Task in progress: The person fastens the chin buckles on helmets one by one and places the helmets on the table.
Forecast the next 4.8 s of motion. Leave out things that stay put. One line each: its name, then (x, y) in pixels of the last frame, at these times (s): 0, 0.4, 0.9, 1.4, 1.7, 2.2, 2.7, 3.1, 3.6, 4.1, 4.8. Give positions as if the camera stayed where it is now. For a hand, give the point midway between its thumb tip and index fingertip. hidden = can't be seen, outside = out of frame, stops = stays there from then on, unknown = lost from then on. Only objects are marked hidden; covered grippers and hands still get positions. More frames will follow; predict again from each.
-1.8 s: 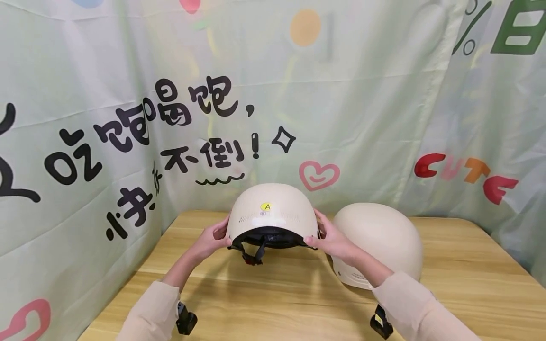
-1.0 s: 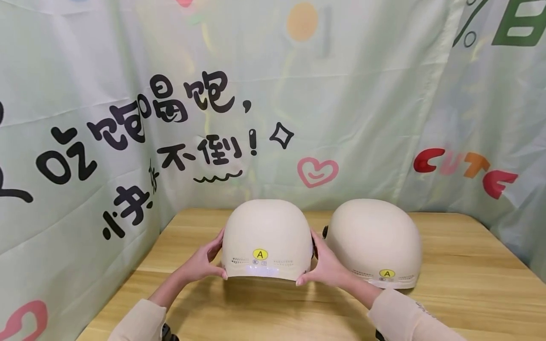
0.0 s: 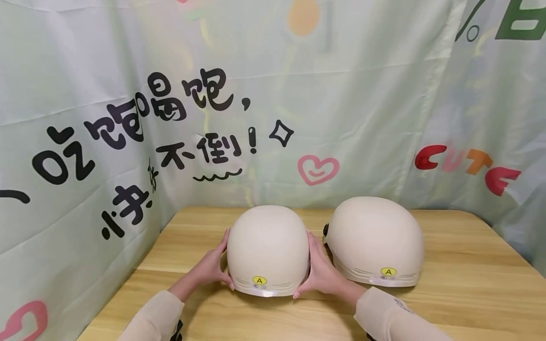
left hand: (236, 257) (238, 252) (237, 252) (233, 251) (233, 250) (238, 238) (266, 239) (289, 243) (316, 245) (339, 255) (351, 262)
right hand: (303, 264) (303, 258) (300, 255) (296, 251) (297, 249) (307, 246) (332, 247) (356, 246) (386, 250) (416, 248) (435, 258)

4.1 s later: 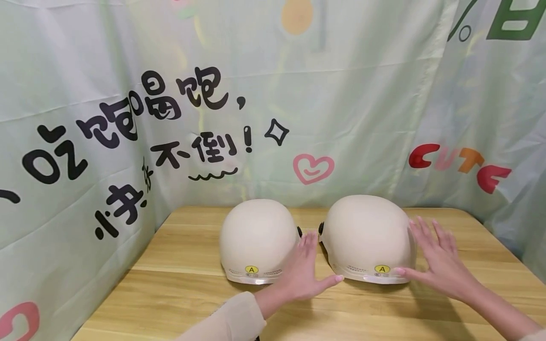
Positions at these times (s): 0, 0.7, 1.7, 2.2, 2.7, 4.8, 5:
cream helmet with yellow sticker: (369, 239) (369, 239) (370, 240) (372, 232) (371, 223) (370, 213) (370, 212)
left hand: (334, 253) (346, 260) (340, 254) (341, 244) (338, 234) (328, 218) (332, 211)
right hand: (410, 245) (428, 256) (411, 256) (417, 247) (417, 232) (417, 217) (417, 218)

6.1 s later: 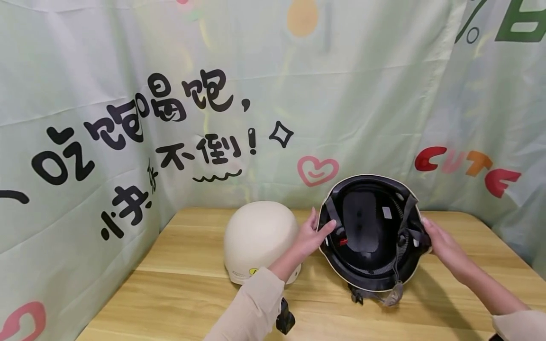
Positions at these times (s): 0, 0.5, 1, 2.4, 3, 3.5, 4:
cream helmet with yellow sticker: (373, 232) (373, 235) (373, 236) (368, 233) (375, 234) (381, 236) (382, 242)
left hand: (330, 213) (328, 211) (336, 213) (338, 224) (330, 212) (345, 217) (365, 239)
right hand: (429, 220) (424, 223) (419, 223) (418, 230) (424, 228) (427, 218) (420, 209)

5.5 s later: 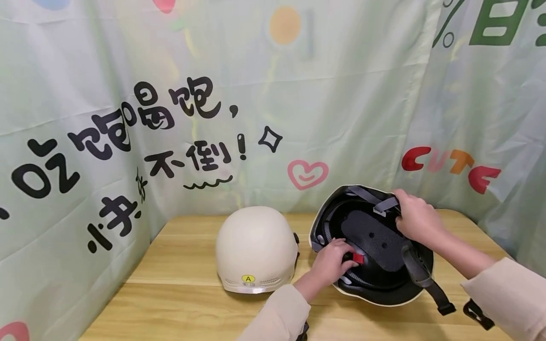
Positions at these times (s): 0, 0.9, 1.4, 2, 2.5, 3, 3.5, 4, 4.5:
cream helmet with yellow sticker: (372, 245) (373, 236) (371, 236) (363, 239) stops
left hand: (362, 259) (349, 231) (345, 223) (345, 225) stops
right hand: (403, 206) (423, 216) (424, 226) (414, 229) (393, 232) (382, 302) (390, 334) (386, 318) (385, 325)

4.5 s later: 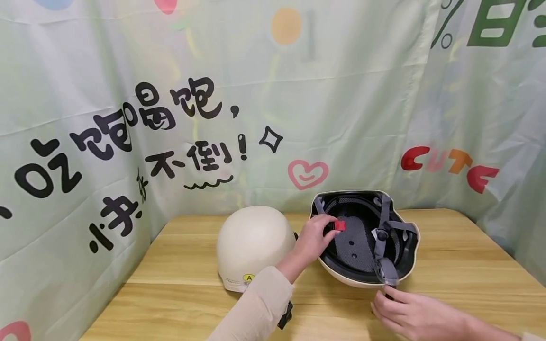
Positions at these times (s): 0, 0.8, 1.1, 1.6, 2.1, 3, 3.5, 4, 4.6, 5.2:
left hand: (344, 227) (343, 227) (343, 227) (343, 226) (342, 227) (342, 225) (341, 227) (339, 231) (339, 237) (343, 238)
right hand: (386, 320) (375, 298) (376, 282) (372, 254) (365, 229) (358, 226) (355, 232) (353, 233) (350, 239) (350, 238)

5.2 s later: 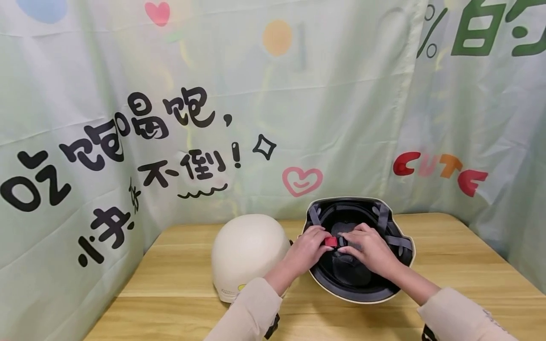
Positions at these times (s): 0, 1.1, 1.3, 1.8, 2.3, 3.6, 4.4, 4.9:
cream helmet with yellow sticker: (358, 250) (356, 246) (357, 245) (357, 248) (357, 244) (361, 228) (360, 225) (361, 248)
left hand: (337, 244) (311, 208) (312, 209) (311, 211) (304, 205) (324, 218) (319, 227) (322, 255)
right hand: (345, 243) (410, 208) (411, 215) (403, 215) (399, 214) (410, 213) (411, 229) unknown

